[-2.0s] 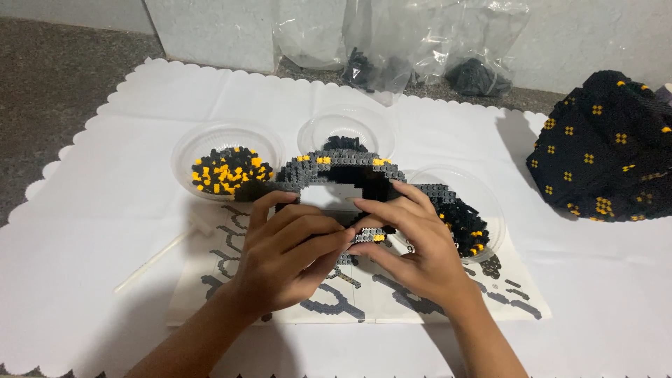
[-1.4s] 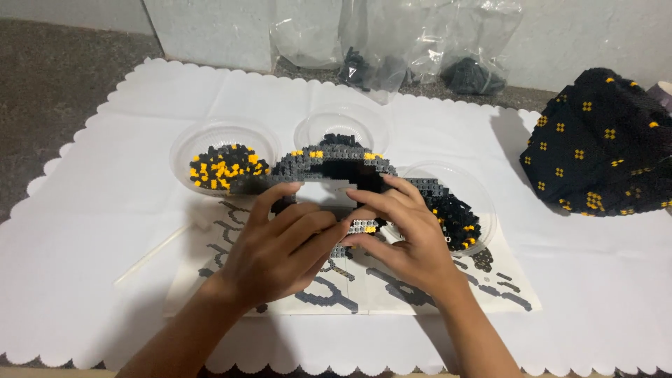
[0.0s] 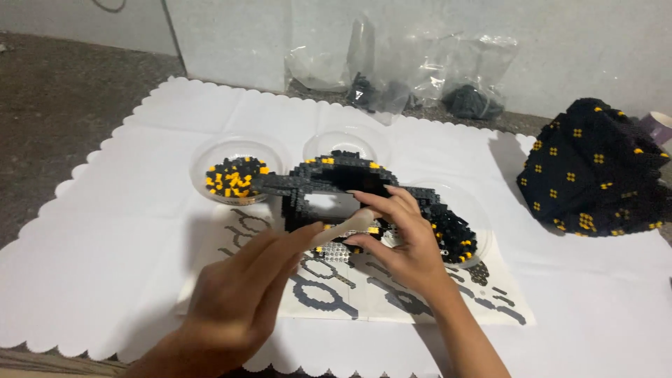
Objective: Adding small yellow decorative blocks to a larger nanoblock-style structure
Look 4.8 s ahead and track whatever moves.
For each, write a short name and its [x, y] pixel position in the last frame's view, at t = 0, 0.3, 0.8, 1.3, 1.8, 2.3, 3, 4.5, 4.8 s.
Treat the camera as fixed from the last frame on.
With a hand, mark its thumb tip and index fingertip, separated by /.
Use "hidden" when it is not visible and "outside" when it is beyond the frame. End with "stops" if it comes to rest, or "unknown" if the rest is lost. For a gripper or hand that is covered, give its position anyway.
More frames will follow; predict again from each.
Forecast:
small white plastic hammer: [318, 239] [321, 237] [314, 238] [303, 238] [308, 209] [317, 230] [315, 224] [308, 221] [304, 221]
left hand: [289, 264]/[316, 229] [280, 270]/[313, 228] [271, 267]/[305, 231] [263, 278]/[297, 227] [277, 228]/[312, 204] [287, 230]/[326, 222] [283, 230]/[320, 217] [275, 232]/[305, 215] [272, 233]/[303, 216]

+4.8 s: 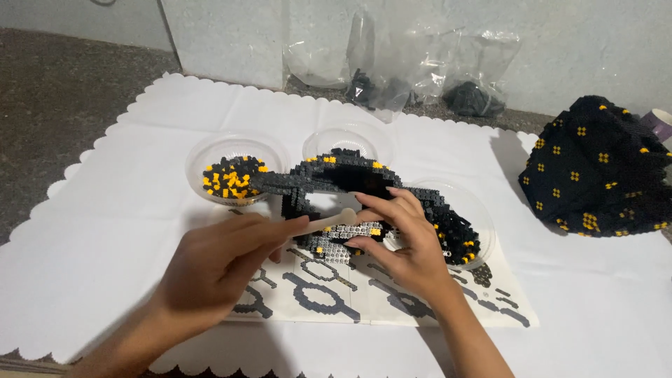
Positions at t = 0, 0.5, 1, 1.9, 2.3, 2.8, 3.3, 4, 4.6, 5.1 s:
small white plastic hammer: [306, 227] [314, 248] [321, 246] [174, 239] [169, 249] stops
tiny black building block: hidden hidden hidden hidden hidden hidden [447, 207] [461, 176] [348, 209] [334, 220]
left hand: [271, 238]/[304, 220] [265, 275]/[309, 246] [276, 267]/[318, 241] [210, 233]/[199, 204] [303, 184]/[307, 146] [299, 195]/[311, 172] [300, 196]/[312, 170] [298, 198]/[310, 169] [273, 188]/[287, 148] [327, 222]/[333, 213]
right hand: [350, 243]/[359, 197] [354, 238]/[357, 197] [357, 237]/[358, 196] [347, 248]/[378, 182] [348, 256]/[372, 191] [466, 181]/[465, 172] [447, 212]/[438, 199] [469, 180]/[459, 168] [359, 214]/[350, 193] [344, 226]/[358, 179]

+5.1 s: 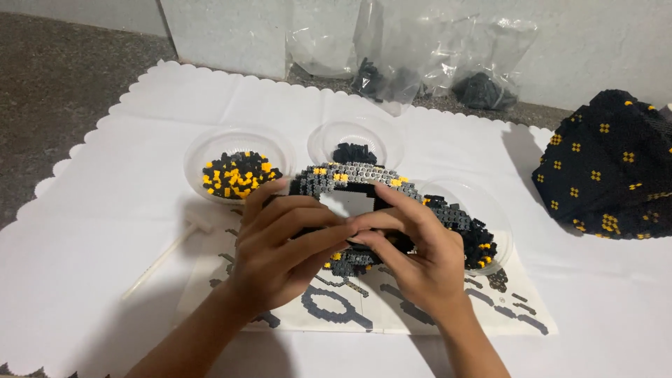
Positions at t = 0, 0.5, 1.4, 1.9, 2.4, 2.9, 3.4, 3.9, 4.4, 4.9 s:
left hand: [345, 235]/[353, 226] [339, 230]/[349, 227] [346, 242]/[331, 258] [342, 241]/[342, 244] stops
right hand: [362, 238]/[381, 187] [376, 234]/[394, 191] [357, 271]/[372, 198] [353, 265]/[366, 200] [354, 264]/[369, 194] [354, 262]/[367, 195] stops

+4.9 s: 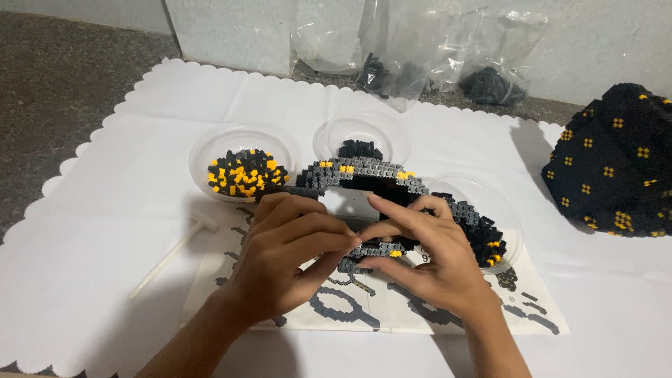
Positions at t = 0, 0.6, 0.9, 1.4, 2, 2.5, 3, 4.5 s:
small white plastic hammer: [172, 252] [172, 252] [172, 252] [172, 252] [172, 252] [172, 252] [172, 252] [317, 290]
left hand: [350, 239]/[351, 246] [348, 239]/[352, 246] [349, 239]/[352, 246] [347, 240]/[353, 248] [346, 241]/[352, 250] [340, 232]/[352, 234] [348, 239]/[359, 235] [280, 322]/[290, 293]

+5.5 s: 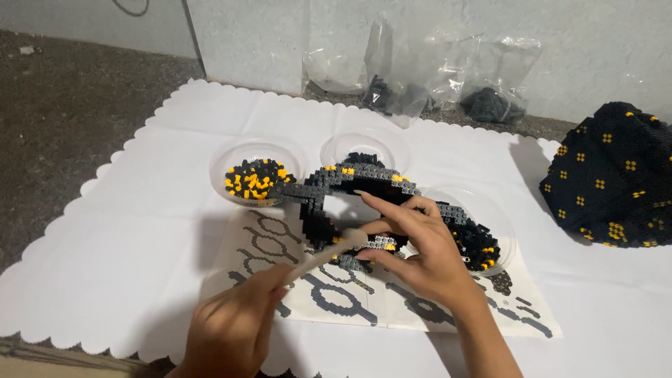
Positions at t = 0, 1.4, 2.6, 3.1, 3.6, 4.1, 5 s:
small white plastic hammer: [308, 266] [186, 248] [203, 250] [203, 250] [203, 250] [203, 250] [204, 260]
left hand: [280, 292]/[287, 272] [173, 262]/[188, 241] [358, 242]/[343, 228] [350, 245]/[340, 232] [346, 242]/[344, 233] [356, 241]/[343, 230] [210, 268]/[195, 243]
right hand: [361, 257]/[364, 194] [361, 255]/[366, 190] [363, 239]/[356, 212] [362, 243]/[354, 220] [359, 247]/[353, 220] [371, 239]/[354, 216] [371, 242]/[353, 209]

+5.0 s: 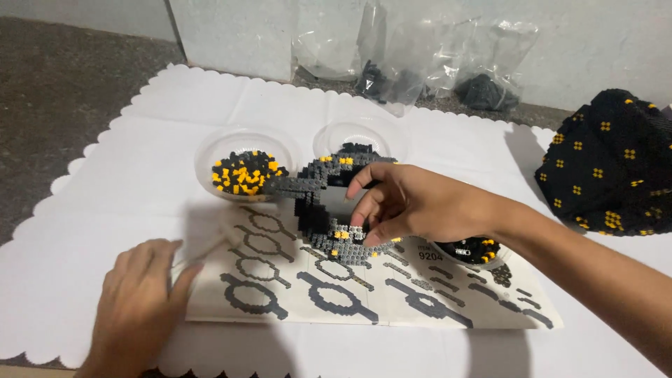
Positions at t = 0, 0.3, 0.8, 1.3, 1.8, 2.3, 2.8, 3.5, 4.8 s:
small white plastic hammer: [190, 262] [217, 254] [316, 251] [293, 244] [321, 245] [300, 225] [164, 256] [158, 261] [158, 261]
left hand: [197, 270]/[180, 243] [211, 270]/[225, 254] [294, 274]/[306, 245] [276, 286]/[320, 222] [278, 274]/[311, 241] [247, 278]/[292, 212] [155, 269]/[163, 256] [306, 181]/[316, 156] [310, 204]/[319, 170]
right hand: [372, 240]/[351, 205] [369, 250]/[353, 215] [370, 231]/[352, 195] [370, 230]/[350, 194] [370, 227]/[349, 194] [369, 230]/[348, 194] [367, 231]/[342, 195] [377, 235]/[379, 179] [435, 185]/[431, 172]

